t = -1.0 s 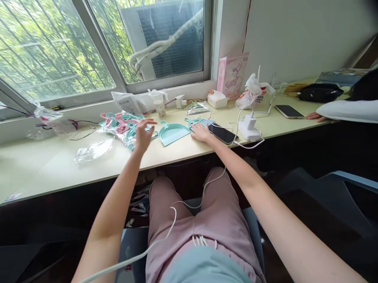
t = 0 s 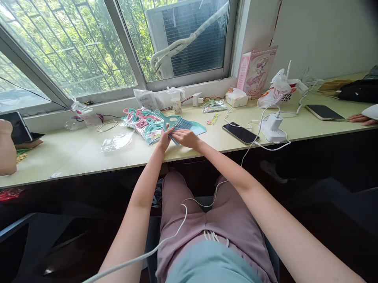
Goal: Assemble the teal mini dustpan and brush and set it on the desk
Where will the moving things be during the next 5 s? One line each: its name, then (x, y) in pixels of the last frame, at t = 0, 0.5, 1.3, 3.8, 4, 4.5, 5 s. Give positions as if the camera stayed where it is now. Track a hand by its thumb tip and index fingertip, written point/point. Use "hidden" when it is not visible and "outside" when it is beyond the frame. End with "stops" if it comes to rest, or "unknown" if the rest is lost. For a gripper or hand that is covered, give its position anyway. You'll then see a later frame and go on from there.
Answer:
teal mini dustpan: (194, 127) (194, 127) (189, 133) (192, 130) (190, 126) (188, 122) (184, 128)
teal mini brush: (179, 125) (178, 127) (192, 134) (191, 129) (189, 125) (188, 123) (184, 130)
left hand: (173, 124)/(171, 123) (173, 125)/(172, 127) (175, 123)/(177, 130) (185, 123)/(185, 125) (178, 121)/(179, 123) (163, 120)/(165, 117) (121, 151)/(122, 149)
right hand: (176, 137)/(170, 137) (189, 116)/(187, 120) (194, 124)/(193, 124) unknown

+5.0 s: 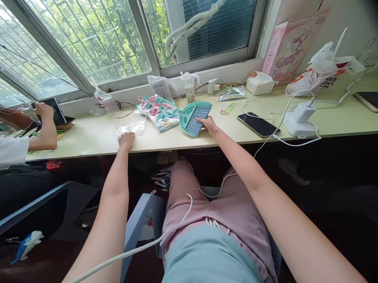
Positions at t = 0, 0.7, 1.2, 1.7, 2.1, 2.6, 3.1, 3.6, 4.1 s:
teal mini dustpan: (194, 116) (198, 114) (211, 116) (223, 110) (219, 114) (217, 122) (207, 113) (209, 105) (207, 105)
teal mini brush: (194, 118) (199, 116) (211, 117) (224, 112) (220, 114) (218, 123) (208, 114) (211, 107) (208, 106)
clear plastic bag: (131, 129) (146, 87) (162, 107) (184, 114) (190, 112) (189, 112) (182, 92) (181, 84) (188, 84)
left hand: (134, 136)/(135, 135) (131, 97)/(134, 99) (163, 117)/(166, 119) (198, 119)/(198, 120) (196, 121)/(197, 114) (186, 117)/(188, 119) (188, 109)/(192, 105) (183, 107)/(186, 104) (187, 109)/(191, 104)
right hand: (195, 119)/(197, 117) (199, 117)/(203, 116) (212, 117)/(216, 118) (226, 112)/(226, 115) (224, 115)/(225, 116) (222, 122)/(224, 122) (210, 115)/(213, 116) (213, 109)/(214, 109) (210, 107)/(212, 106)

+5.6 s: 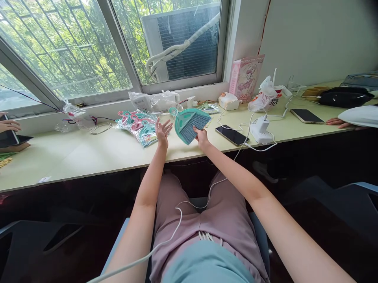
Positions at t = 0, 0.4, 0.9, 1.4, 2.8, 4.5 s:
teal mini dustpan: (190, 123) (194, 126) (199, 132) (193, 129) (189, 118) (182, 121)
teal mini brush: (191, 125) (195, 127) (200, 133) (194, 131) (190, 121) (183, 123)
clear plastic bag: (167, 105) (164, 107) (166, 115) (173, 111) (185, 112) (181, 116)
left hand: (159, 122)/(159, 117) (160, 123)/(160, 118) (158, 122)/(163, 118) (172, 125)/(174, 121) (181, 129)/(184, 125) (178, 128)/(177, 125)
right hand: (193, 126)/(195, 126) (197, 128)/(201, 128) (204, 133)/(205, 132) (198, 130)/(200, 129) (191, 125)/(192, 123) (186, 132)/(187, 128)

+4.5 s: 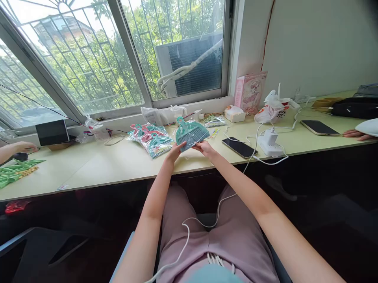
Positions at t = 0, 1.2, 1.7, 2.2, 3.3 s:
teal mini dustpan: (190, 133) (195, 143) (196, 142) (195, 141) (201, 134)
teal mini brush: (191, 135) (195, 142) (196, 141) (195, 140) (201, 136)
clear plastic bag: (189, 129) (194, 142) (196, 141) (194, 139) (201, 132)
right hand: (194, 144)/(194, 140) (207, 141)/(207, 143) (207, 139)/(208, 140) (206, 139)/(206, 141) (211, 139)/(210, 135)

